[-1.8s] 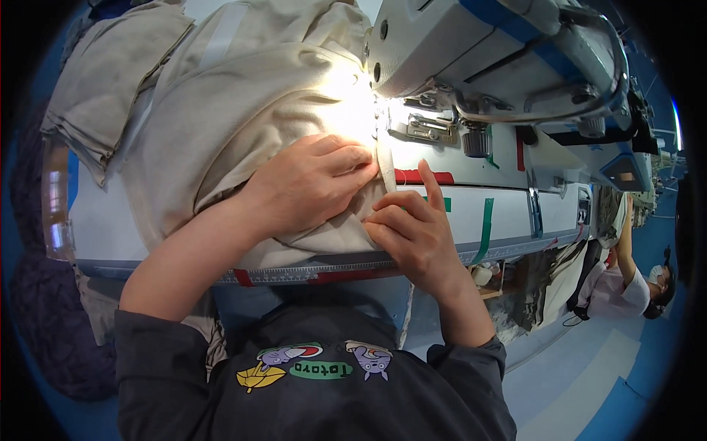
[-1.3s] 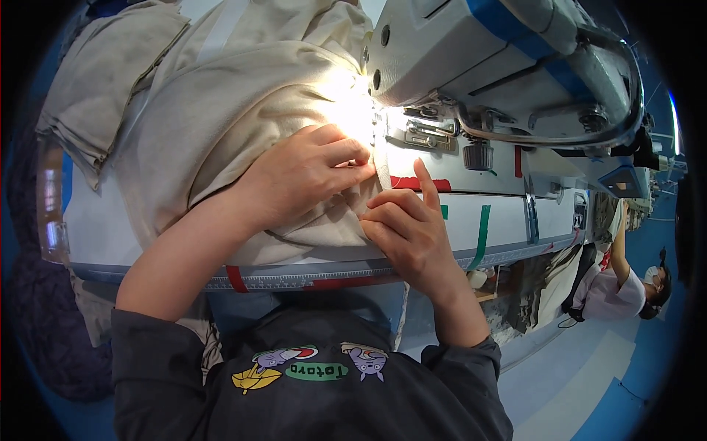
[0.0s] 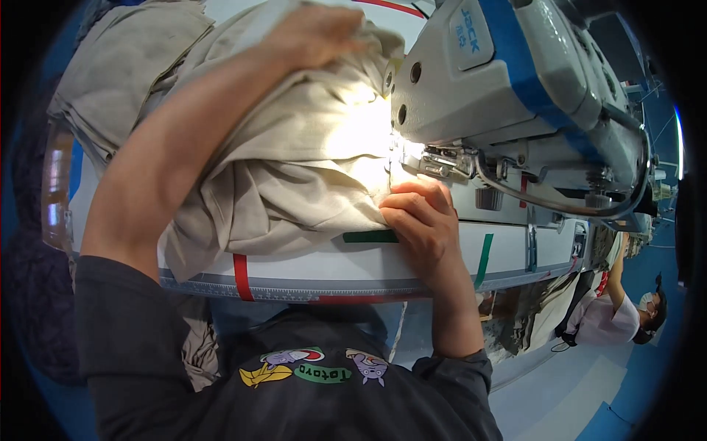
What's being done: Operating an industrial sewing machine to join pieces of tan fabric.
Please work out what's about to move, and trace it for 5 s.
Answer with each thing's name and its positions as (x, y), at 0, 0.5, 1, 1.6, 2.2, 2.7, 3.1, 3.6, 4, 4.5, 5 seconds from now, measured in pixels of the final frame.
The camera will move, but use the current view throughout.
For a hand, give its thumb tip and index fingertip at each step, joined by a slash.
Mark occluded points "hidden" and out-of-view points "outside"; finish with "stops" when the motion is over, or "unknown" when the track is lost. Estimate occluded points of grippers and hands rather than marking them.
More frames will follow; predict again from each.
tan fabric garment: (293, 138) (279, 199) (258, 172) (267, 138) (278, 174) (290, 144) (289, 122) (298, 139) (270, 141) (274, 138) (269, 135)
left hand: (358, 50)/(353, 28) (363, 165)/(358, 126) (256, 327)/(300, 312) (323, 300)/(337, 256) (323, 237)/(338, 206) (336, 203)/(346, 169) (337, 177)/(342, 150) (284, 25)/outside (338, 234)/(364, 201) (343, 224)/(371, 204) (347, 217)/(372, 198)
right hand: (388, 224)/(382, 211) (339, 314)/(329, 287) (332, 315)/(322, 303) (338, 320)/(333, 311) (364, 331)/(359, 324) (369, 316)/(365, 308) (373, 296)/(364, 284) (366, 292)/(353, 277) (396, 264)/(396, 248) (383, 195)/(404, 202) (387, 206)/(404, 203)

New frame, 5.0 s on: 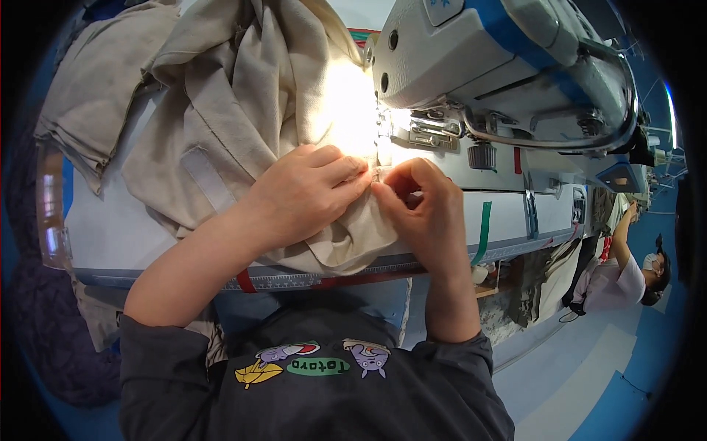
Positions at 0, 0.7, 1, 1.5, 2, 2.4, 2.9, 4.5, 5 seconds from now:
tan fabric garment: (260, 121) (259, 118) (261, 118) (261, 101) (261, 101) (258, 94) (276, 104) (265, 182) (266, 170)
left hand: (344, 196)/(367, 175) (359, 187)/(379, 159) (354, 190)/(376, 162) (349, 173)/(380, 152) (350, 184)/(377, 146) (349, 166)/(371, 133) (256, 135)/(243, 105) (246, 246)/(248, 204) (255, 210)/(213, 115)
right hand: (384, 181)/(400, 176) (381, 172)/(396, 175) (382, 176)/(395, 179) (385, 162)/(395, 165) (389, 161)/(401, 167) (382, 158)/(399, 163) (342, 243)/(339, 199) (357, 293)/(352, 299) (377, 285)/(373, 289)

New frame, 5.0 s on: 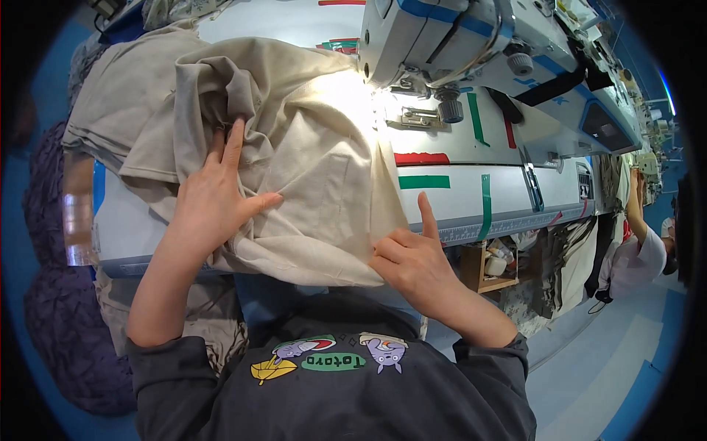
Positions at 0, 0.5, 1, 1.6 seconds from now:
tan fabric garment: (282, 160) (282, 134) (268, 157) (285, 137)
left hand: (273, 197)/(234, 119) (267, 237)/(290, 180) (311, 228)/(300, 164) (299, 155)/(277, 99)
right hand: (388, 263)/(385, 266) (387, 228)/(377, 231) (382, 276)/(380, 279) (389, 234)/(383, 237)

